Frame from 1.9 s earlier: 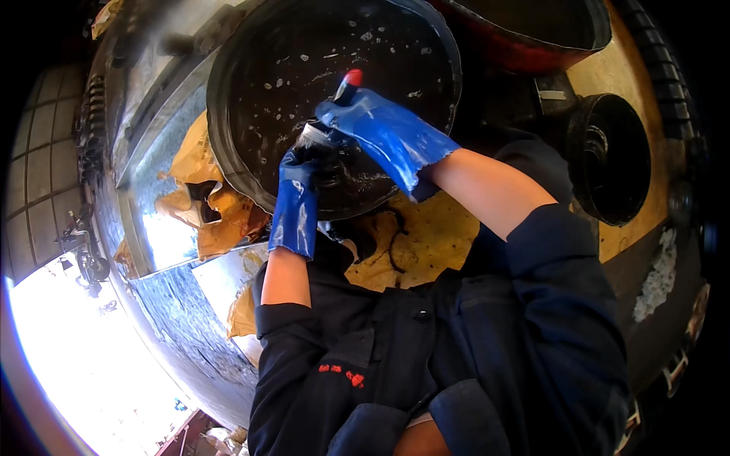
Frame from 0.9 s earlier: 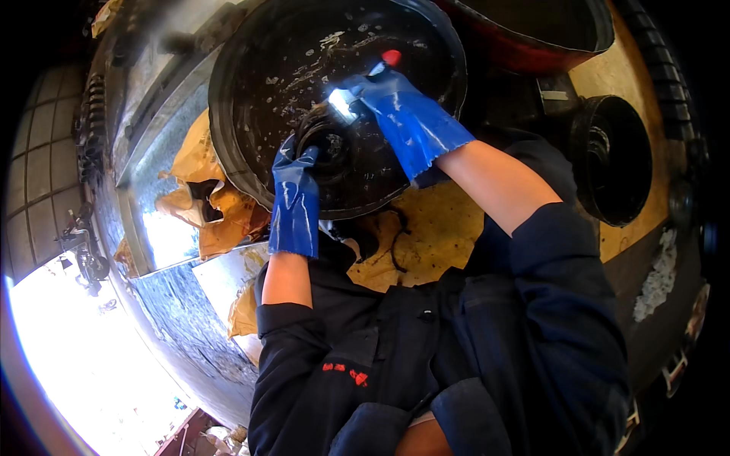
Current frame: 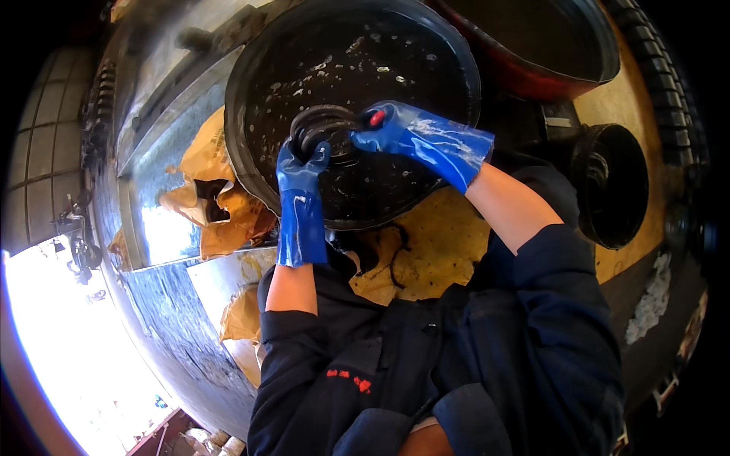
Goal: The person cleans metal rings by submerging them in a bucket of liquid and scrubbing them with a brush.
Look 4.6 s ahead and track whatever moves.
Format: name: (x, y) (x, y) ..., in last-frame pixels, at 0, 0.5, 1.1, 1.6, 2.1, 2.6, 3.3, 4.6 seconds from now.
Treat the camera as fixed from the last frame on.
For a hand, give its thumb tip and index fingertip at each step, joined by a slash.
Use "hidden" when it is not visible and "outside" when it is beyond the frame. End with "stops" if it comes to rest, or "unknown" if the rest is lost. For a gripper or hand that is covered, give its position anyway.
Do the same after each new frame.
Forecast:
red-tipped brush: (365, 123) (377, 136) (364, 115) (343, 125) (399, 117) (386, 106) (379, 126) (394, 100)
bunch of metal rings: (326, 135) (354, 165) (335, 160) (331, 169) (334, 161) (335, 157) (337, 139) (336, 157)
left hand: (329, 146)/(315, 130) (349, 163)/(344, 150) (341, 164)/(340, 145) (323, 166)/(322, 146) (317, 161)/(316, 143) (309, 152)/(309, 143) (329, 152)/(331, 134) (321, 157)/(317, 137)
right hand: (359, 143)/(363, 140) (375, 140)/(377, 133) (350, 118)/(358, 125) (331, 119)/(342, 128) (388, 116)/(392, 121) (377, 103)/(375, 109) (360, 131)/(366, 132) (379, 96)/(381, 103)

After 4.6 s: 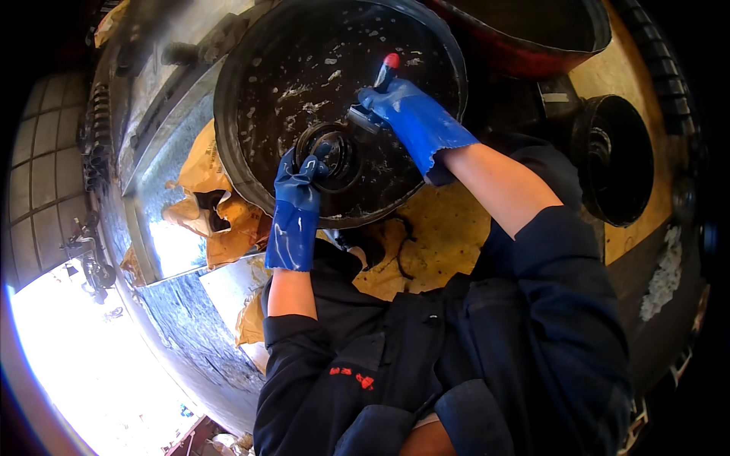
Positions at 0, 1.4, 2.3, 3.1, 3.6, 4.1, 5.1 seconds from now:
red-tipped brush: (375, 93) (358, 151) (360, 138) (356, 136) (343, 112) (374, 108) (359, 121)
bunch of metal rings: (326, 157) (330, 159) (334, 162) (343, 184) (348, 170) (324, 161) (338, 174)
left hand: (311, 159)/(305, 140) (313, 148)/(311, 139) (342, 173)/(325, 155) (351, 183)/(351, 179) (342, 165)/(336, 146) (319, 162)/(315, 147) (328, 170)/(334, 159)
right hand: (359, 92)/(363, 99) (359, 149)/(356, 160) (355, 148)/(358, 155) (362, 147)/(371, 143) (332, 112)/(338, 118) (364, 114)/(368, 117) (347, 122)/(357, 122)

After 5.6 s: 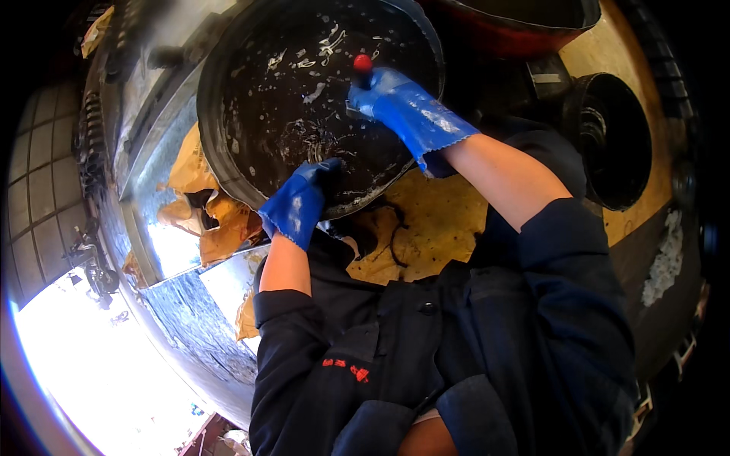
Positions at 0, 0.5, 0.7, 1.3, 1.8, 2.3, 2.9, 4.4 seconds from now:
red-tipped brush: (362, 89) (364, 101) (326, 87) (352, 101) (324, 126) (337, 87) (324, 109) (387, 147)
bunch of metal rings: (323, 163) (305, 160) (307, 145) (298, 147) (298, 135) (292, 148) (279, 140) (278, 169)
left hand: (332, 163)/(337, 155) (306, 168)/(302, 159) (306, 156)/(303, 140) (296, 153)/(288, 137) (288, 160)/(288, 138) (280, 151)/(281, 139) (261, 151)/(267, 134) (294, 149)/(285, 133)
right hand: (349, 96)/(353, 96) (352, 111)/(356, 107) (317, 88)/(319, 96) (340, 102)/(348, 105) (311, 127)/(317, 134) (323, 82)/(334, 88) (312, 109)/(325, 119) (366, 153)/(366, 144)

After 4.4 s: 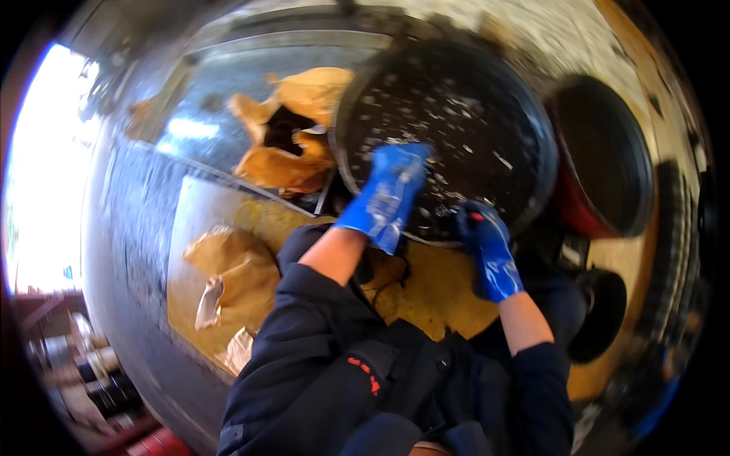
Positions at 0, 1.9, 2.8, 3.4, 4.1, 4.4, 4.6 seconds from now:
red-tipped brush: (471, 221) (479, 229) (433, 208) (428, 212) (410, 216) stops
bunch of metal rings: (417, 171) (208, 145) stops
left hand: (413, 166)/(415, 150) (194, 161)/(198, 158) (442, 192)/(437, 187) (418, 203)/(417, 200) (403, 207)/(403, 200) stops
right hand: (456, 214)/(458, 208) (467, 218)/(470, 212) (452, 222)/(459, 210) (617, 323)/(616, 316) (572, 345)/(574, 335) (565, 343)/(566, 337) (568, 322)/(568, 324)

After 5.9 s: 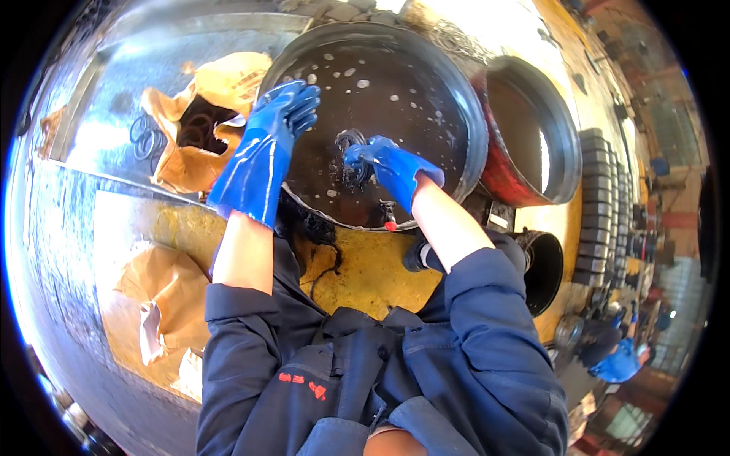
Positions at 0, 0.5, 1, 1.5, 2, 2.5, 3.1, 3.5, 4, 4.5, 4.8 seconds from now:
bunch of metal rings: (354, 158) (342, 168) (348, 147) (352, 149) (352, 161) (349, 172) (355, 179) (352, 181) (357, 176) (349, 169) (353, 170)
left hand: (297, 89)/(307, 84) (299, 92)/(310, 85) (304, 81)/(311, 75) (301, 85)/(310, 81) (309, 89)/(313, 82) (319, 86)/(322, 81) (318, 83)/(320, 76) (316, 84)/(318, 79) (318, 84)/(321, 79) (311, 87)/(313, 81) (320, 88)/(324, 84)
right hand: (359, 154)/(362, 153) (336, 160)/(340, 163) (340, 160)/(346, 161) (344, 163)/(345, 162) (348, 168)/(351, 164) (343, 168)/(345, 164) (345, 163)/(351, 161) (340, 166)/(353, 158) (344, 162)/(352, 158) (335, 157)/(347, 155) (348, 160)/(352, 155)

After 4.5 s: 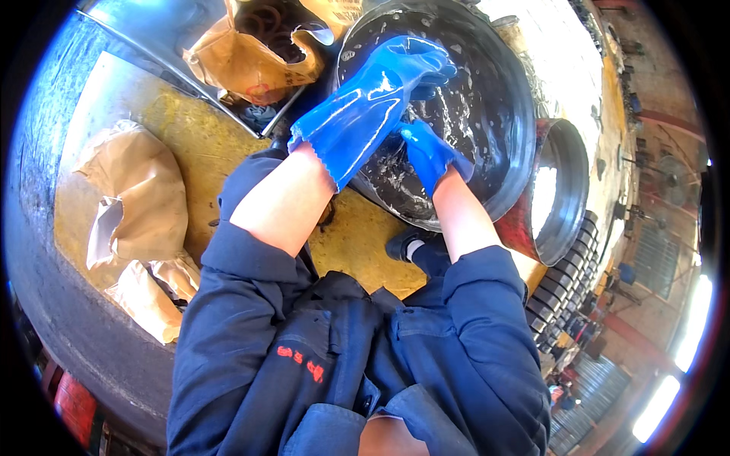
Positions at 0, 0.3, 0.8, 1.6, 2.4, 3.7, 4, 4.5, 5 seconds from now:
red-tipped brush: hidden hidden hidden hidden hidden (475, 158) (462, 144) (450, 161) (456, 146)
bunch of metal rings: (395, 142) (394, 144) (408, 117) (409, 70) (387, 35) (412, 115) (400, 149) (395, 125) (377, 113)
left hand: (433, 56)/(436, 51) (440, 63)/(441, 60) (438, 99)/(418, 99) (406, 72)/(411, 63) (379, 22)/(382, 15) (403, 117)/(419, 105) (406, 139)/(411, 126) (399, 124)/(400, 114) (392, 98)/(382, 98)
right hand: (390, 125)/(397, 127) (397, 133)/(399, 129) (413, 124)/(408, 115) (417, 174)/(429, 147) (367, 160)/(365, 148) (471, 156)/(463, 153) (462, 140)/(452, 138) (453, 157)/(447, 156) (457, 147)/(440, 146)

